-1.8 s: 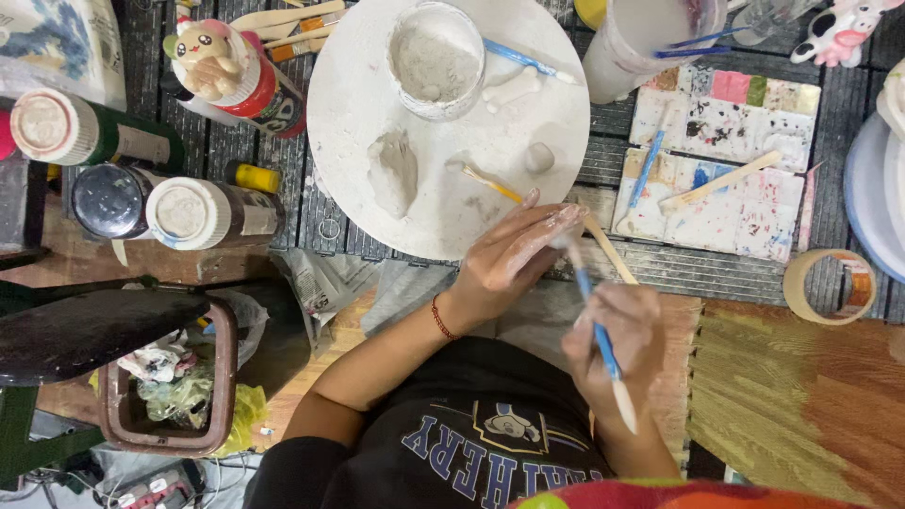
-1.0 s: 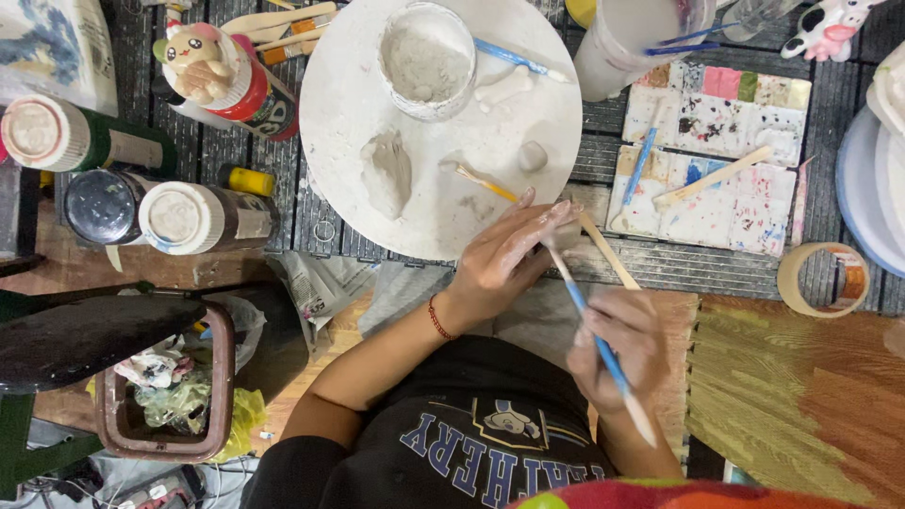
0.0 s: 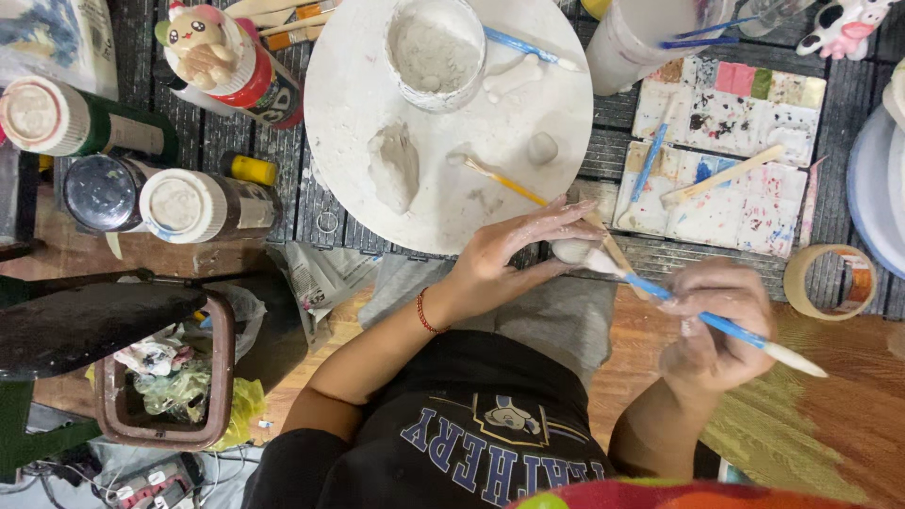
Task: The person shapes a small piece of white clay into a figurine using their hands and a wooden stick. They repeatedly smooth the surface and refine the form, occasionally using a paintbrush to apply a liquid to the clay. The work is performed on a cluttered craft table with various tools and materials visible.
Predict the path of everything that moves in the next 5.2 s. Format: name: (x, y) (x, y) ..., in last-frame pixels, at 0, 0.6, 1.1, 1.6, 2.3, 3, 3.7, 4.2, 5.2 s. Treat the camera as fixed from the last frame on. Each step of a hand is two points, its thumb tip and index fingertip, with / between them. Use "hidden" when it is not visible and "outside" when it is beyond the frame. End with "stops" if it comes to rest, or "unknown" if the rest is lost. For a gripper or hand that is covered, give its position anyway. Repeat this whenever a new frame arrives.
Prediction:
blue-handled brush with white ends: (703, 317) (715, 321) (795, 248) (701, 178) (693, 181) stops
oval clay figurine body: (571, 249) (575, 253) (579, 247) (574, 232) (559, 261) (557, 236) (424, 226) (446, 216) (494, 196)
small round clay figurine head: (542, 147) (542, 147) (542, 147) (542, 147) (549, 149) (637, 258) (598, 265) (591, 269) (575, 284)
left hand: (570, 270)/(588, 220) (567, 275)/(585, 208) (574, 272)/(587, 199) (565, 261)/(561, 190) (564, 287)/(576, 222) (571, 259)/(563, 204) (455, 238)/(432, 196) (481, 257)/(459, 202) (572, 304)/(575, 274)
right hand: (678, 301)/(678, 299) (688, 314)/(684, 310) (787, 247)/(790, 242) (667, 220)/(676, 200) (539, 171)/(567, 140) (646, 269)/(669, 244) (615, 280)/(613, 244) (600, 275)/(605, 248) (679, 211)/(703, 219)

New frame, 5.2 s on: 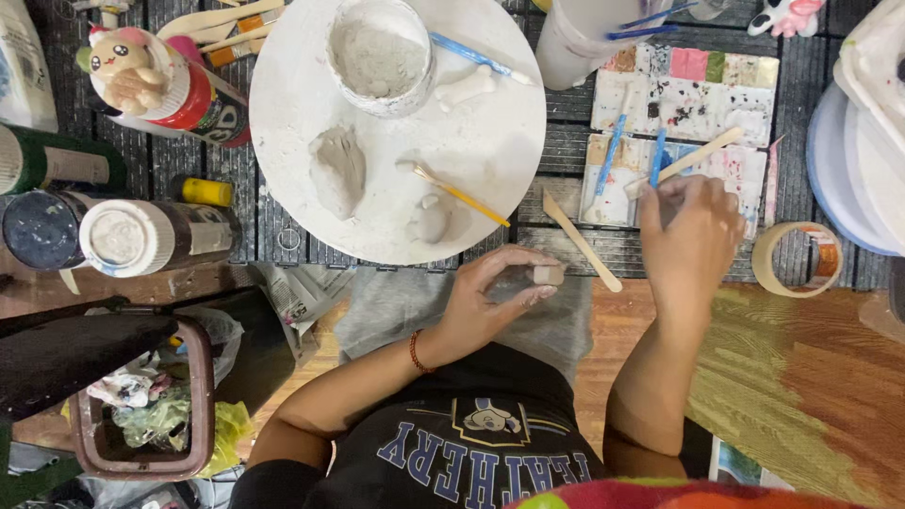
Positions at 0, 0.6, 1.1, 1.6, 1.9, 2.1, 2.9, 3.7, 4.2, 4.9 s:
blue-handled brush with white ends: (656, 158) (710, 250) (685, 312) (664, 305) (672, 302) (679, 307) (688, 302) (689, 282) (675, 279) (692, 277)
small round clay figurine head: (547, 274) (573, 253) stops
left hand: (547, 294)/(548, 263) (559, 269)/(573, 241) stops
right hand: (646, 189)/(671, 195) (740, 275)/(735, 268) (727, 324)/(744, 314) (699, 322)/(724, 309) (711, 317)/(730, 306) (713, 316)/(723, 305) (725, 311)/(736, 303) (740, 280)/(757, 273) (725, 281)/(751, 271) (745, 270)/(756, 261)

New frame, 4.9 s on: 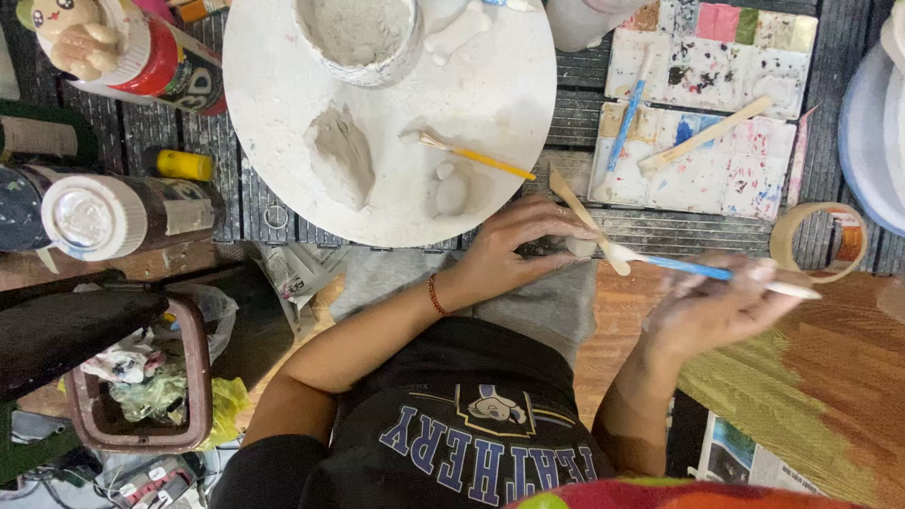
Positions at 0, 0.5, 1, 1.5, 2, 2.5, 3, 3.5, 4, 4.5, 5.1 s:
blue-handled brush with white ends: (710, 273) (674, 269) (696, 303) (673, 312) (731, 305) (657, 147) stops
small round clay figurine head: (581, 246) (580, 246) (581, 247) (582, 247) (579, 246) (579, 270) (594, 276) (500, 213) (498, 207) (491, 202) (491, 204)
left hand: (571, 264)/(586, 234) (571, 265)/(584, 235) (572, 265)/(586, 235) (572, 265)/(588, 237) (571, 264)/(583, 236) (574, 293)/(582, 257) (562, 331)/(556, 263) (450, 237)/(429, 194) (456, 229)/(425, 188) (464, 236)/(442, 188) (448, 233)/(447, 188)
right hand: (768, 267)/(781, 257) (725, 266)/(716, 270) (743, 313)/(744, 306) (719, 325)/(725, 317) (793, 323)/(782, 310) (651, 246)/(661, 200) (597, 283)/(605, 261) (484, 225)/(514, 202) (483, 219)/(512, 199) (480, 222)/(501, 189) (481, 220)/(501, 191)

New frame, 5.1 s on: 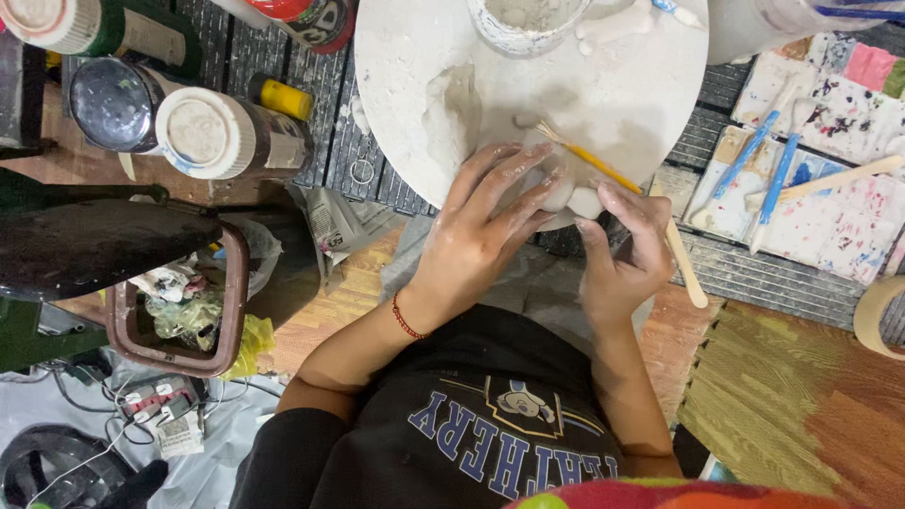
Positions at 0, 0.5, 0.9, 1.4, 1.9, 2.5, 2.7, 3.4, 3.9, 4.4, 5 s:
blue-handled brush with white ends: (778, 181) (778, 181) (778, 181) (778, 181) (778, 181) (778, 181) (778, 181) (861, 202) outside (899, 214) (678, 291)
oval clay figurine body: (556, 192) (546, 196) (546, 208) (562, 224) (561, 228) (589, 228) (610, 240) (616, 187) (632, 192) (629, 188) (627, 184)
small round clay figurine head: (585, 202) (576, 199) (574, 211) (596, 201) (592, 212) (619, 219) (637, 224) (632, 154) (652, 161) stops
left hand: (539, 222)/(558, 176) (548, 222)/(546, 168) (558, 233)/(557, 175) (575, 259)/(574, 199) (573, 259)/(574, 201) (598, 252)/(583, 177) (610, 274)/(626, 174) (621, 222)/(634, 155) (639, 224)/(658, 149) (640, 221)/(658, 144) (639, 217)/(660, 140)
right hand: (570, 216)/(601, 191) (561, 215)/(594, 195) (561, 235)/(595, 203) (598, 217)/(626, 179) (595, 228)/(606, 195) (608, 235)/(627, 201) (621, 240)/(653, 201) (864, 229)/(874, 221) outside outside (685, 310)/(683, 298)

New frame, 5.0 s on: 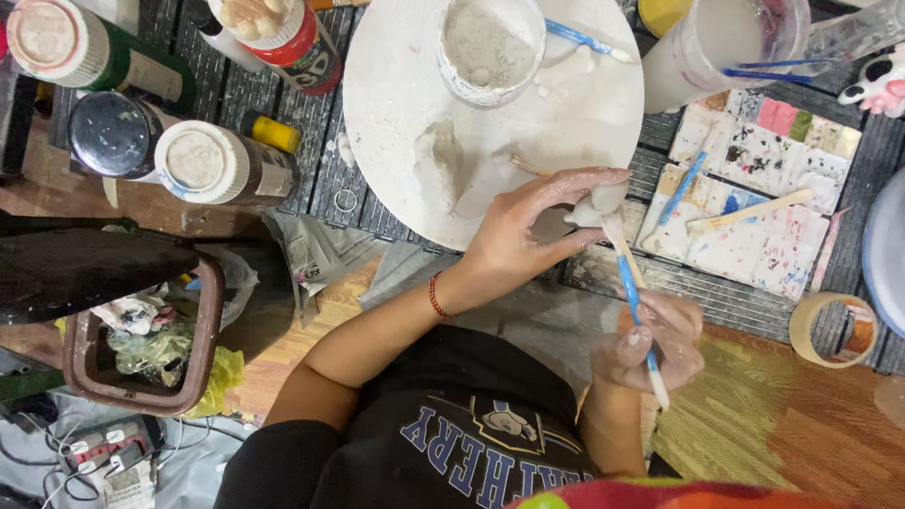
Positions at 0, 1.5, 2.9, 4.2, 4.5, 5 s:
blue-handled brush with white ends: (635, 308) (613, 304) (697, 321) (745, 316) (706, 252) (700, 257)
oval clay figurine body: (587, 215) (583, 214) (592, 246) (595, 247) (594, 239) (600, 238)
small round clay figurine head: (608, 197) (607, 196) (609, 224) stops
left hand: (598, 244)/(611, 178) (590, 238)/(607, 177) (595, 276)/(617, 211) (592, 281)/(615, 212) (592, 268)/(617, 196) (595, 262)/(608, 184)
right hand: (642, 325)/(640, 315) (614, 320)/(611, 309) (728, 336)/(727, 324) (776, 340)/(763, 319) (612, 255)/(672, 274) (602, 250)/(663, 278)

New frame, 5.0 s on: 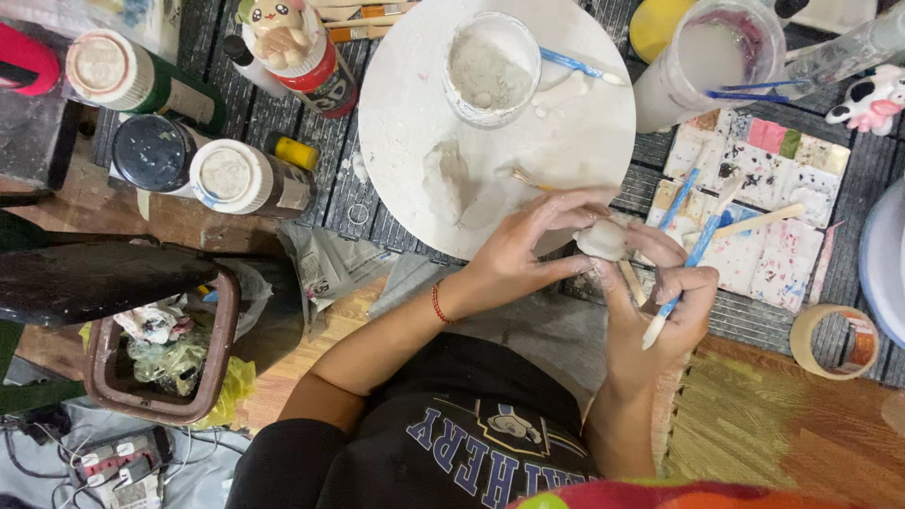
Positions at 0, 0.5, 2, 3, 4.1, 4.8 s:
blue-handled brush with white ends: (692, 263) (696, 267) (662, 319) (659, 307) (623, 304) (620, 301)
oval clay figurine body: (598, 246) (610, 237) (591, 214) (591, 203) (554, 214) (557, 211)
small round clay figurine head: (608, 233) (628, 221) (601, 191) (599, 181) (581, 217) (583, 210)
left hand: (594, 269)/(604, 195) (601, 261)/(612, 203) (578, 243)/(594, 166) (576, 231)/(596, 160) (553, 179)/(616, 180) (552, 178)/(615, 178)
right hand: (600, 258)/(658, 285) (619, 257)/(666, 284) (677, 319)/(693, 331) (669, 297)/(682, 306) (624, 291)/(645, 299) (623, 287)/(641, 301)

